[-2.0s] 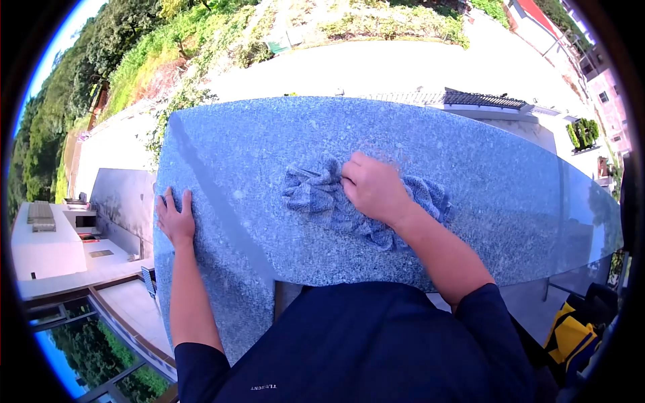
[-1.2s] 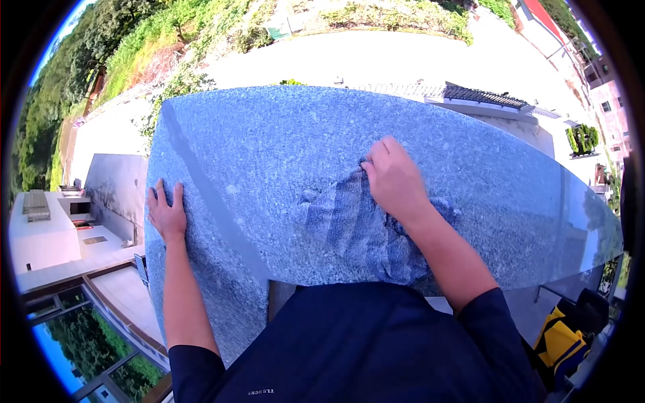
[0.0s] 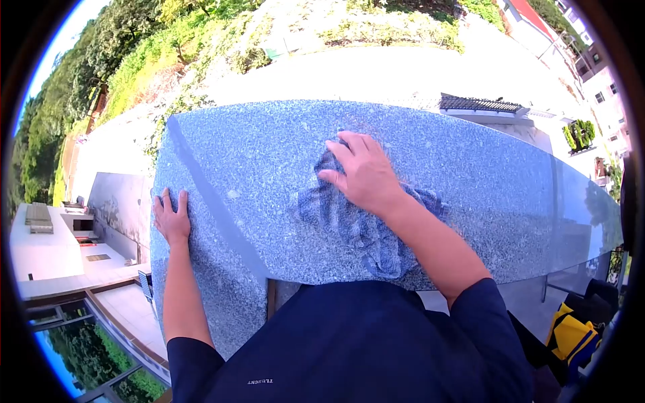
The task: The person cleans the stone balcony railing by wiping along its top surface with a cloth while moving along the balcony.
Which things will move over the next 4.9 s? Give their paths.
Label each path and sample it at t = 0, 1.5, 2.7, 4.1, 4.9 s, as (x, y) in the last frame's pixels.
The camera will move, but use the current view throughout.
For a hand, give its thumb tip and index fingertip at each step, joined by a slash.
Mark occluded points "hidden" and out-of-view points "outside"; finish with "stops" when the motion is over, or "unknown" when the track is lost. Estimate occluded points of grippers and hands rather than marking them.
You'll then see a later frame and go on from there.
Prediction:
blue-grey checked cloth: (361, 217) (195, 165) (481, 269) hidden (593, 254)
left hand: (182, 192)/(163, 187) (173, 197)/(155, 191) (419, 178)/(417, 146) unknown
right hand: (331, 168)/(331, 146) (168, 177)/(163, 156) (468, 286)/(482, 267) unknown

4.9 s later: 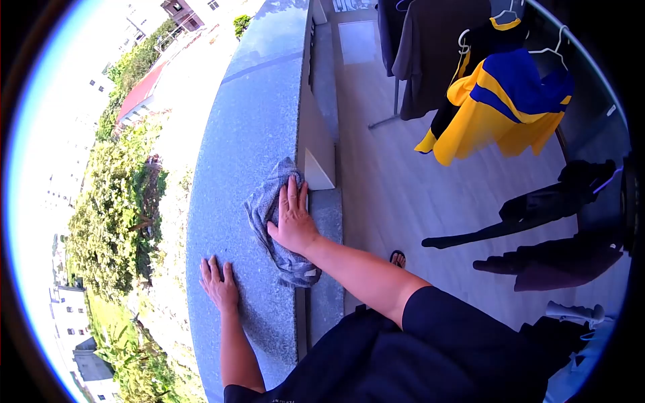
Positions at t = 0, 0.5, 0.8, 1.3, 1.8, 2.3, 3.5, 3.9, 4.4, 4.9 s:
blue-grey checked cloth: (279, 222) (284, 147) (283, 139) (287, 108) (294, 90) (296, 63) (310, 27) (306, 16) (307, 3) outside
left hand: (227, 265)/(212, 257) (227, 265)/(211, 257) (223, 302)/(205, 297) (231, 134)/(227, 119) (252, 99)/(241, 93) (253, 97)/(242, 93) (266, 67)/(253, 63) (289, 33)/(279, 30) (290, 17)/(280, 18) (295, 1)/outside
right hand: (268, 224)/(286, 188) (277, 135)/(298, 111) (277, 133)/(300, 108) (295, 84)/(300, 77) (293, 80)/(296, 79) (295, 50)/(294, 53) (308, 15)/(311, 24) (306, 8)/(309, 14) outside/(311, 2) outside

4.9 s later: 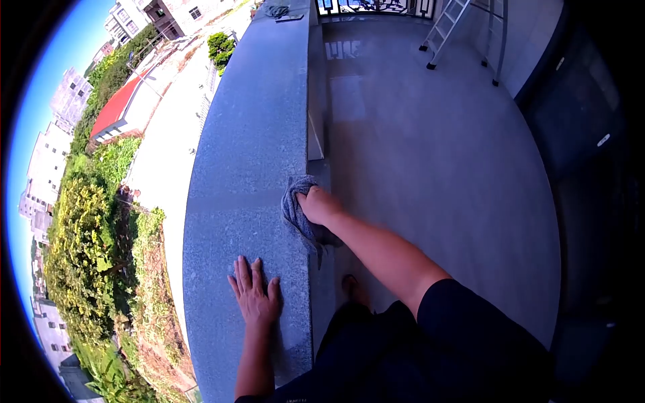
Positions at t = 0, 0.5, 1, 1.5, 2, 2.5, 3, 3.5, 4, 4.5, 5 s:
blue-grey checked cloth: (304, 214) (305, 198) (285, 110) (276, 77) (285, 84) (297, 104) stops
left hand: (274, 281)/(255, 262) (279, 160)/(263, 150) (275, 165)/(260, 155) (306, 166)/(285, 168) (512, 180)/(515, 186) (495, 171)/(493, 185) (512, 163)/(513, 170) (507, 176)/(507, 187) (504, 162)/(505, 171) stops
right hand: (297, 193)/(312, 195) (301, 175)/(313, 185) (289, 124)/(273, 120) (265, 73)/(259, 68) (279, 92)/(262, 85) (302, 118)/(278, 111) (304, 118)/(281, 111) (312, 115)/(284, 110) (313, 114)/(283, 111) (316, 113)/(283, 110) (311, 121)/(280, 112)

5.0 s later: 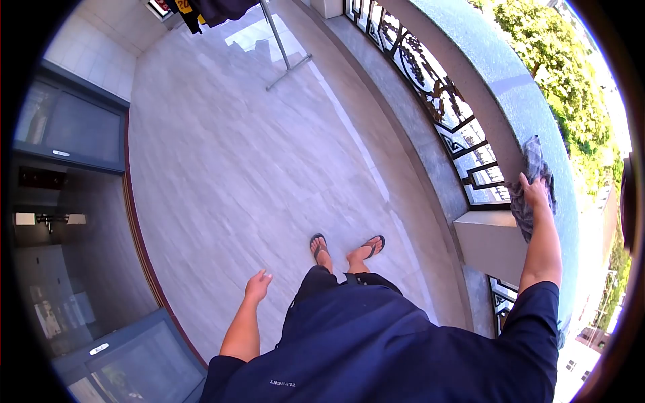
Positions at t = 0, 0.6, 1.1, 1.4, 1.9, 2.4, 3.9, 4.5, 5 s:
blue-grey checked cloth: (532, 186) (532, 187) (535, 185) (533, 190) (539, 186) (539, 181) (480, 56) outside outside
left hand: (271, 276)/(264, 269) (276, 273)/(268, 265) (280, 257)/(273, 250) (286, 250)/(279, 242) (329, 213)/(324, 201) (317, 212)/(310, 203) (296, 112)/(288, 118) (283, 83)/(274, 91) (268, 21)/(265, 25)
right hand: (521, 176)/(541, 173) (528, 180)/(537, 175) (526, 182)/(536, 178) (527, 185)/(536, 174) (529, 186)/(541, 175) (529, 182)/(543, 173) (474, 53)/(485, 46) outside outside

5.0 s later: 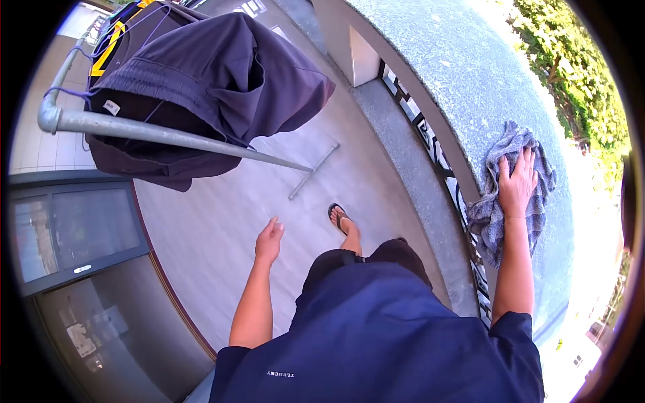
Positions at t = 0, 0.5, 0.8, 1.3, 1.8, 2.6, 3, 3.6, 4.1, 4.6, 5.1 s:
blue-grey checked cloth: (512, 189) (511, 182) (510, 179) (483, 88) (479, 79) (480, 76) (480, 74) (417, 25) outside outside (445, 57)
left hand: (282, 226)/(277, 218) (269, 169)/(260, 167) (286, 206)/(282, 199) (269, 189)/(265, 186) (267, 183)/(263, 174) (265, 181)/(264, 183) (276, 171)/(273, 176) (253, 189)/(256, 195) (258, 203)/(257, 208) (256, 193)/(253, 197) (264, 186)/(259, 181)
right hand: (504, 158)/(525, 147) (506, 161)/(523, 149) (507, 161)/(523, 149) (468, 61)/(475, 51) (464, 47)/(474, 42) unknown

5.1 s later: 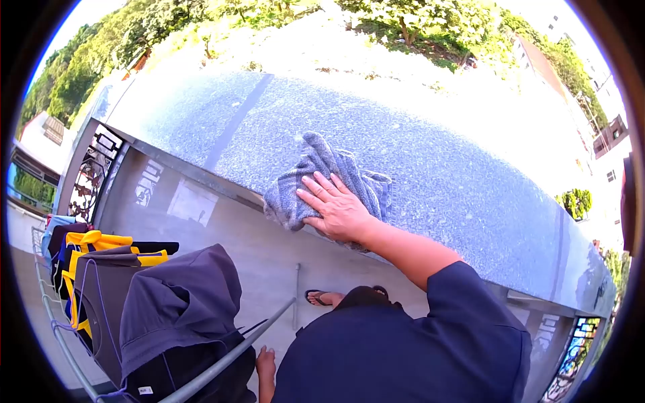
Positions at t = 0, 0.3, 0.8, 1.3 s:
blue-grey checked cloth: (328, 191) (468, 231) (559, 284) (569, 288)
left hand: (272, 349)/(265, 346) (299, 335)/(293, 328) (530, 279)/(536, 269) (549, 235)/(553, 223)
right hand: (307, 220)/(301, 189) (455, 238)/(461, 213) (564, 270)/(571, 273) (571, 281)/(577, 275)

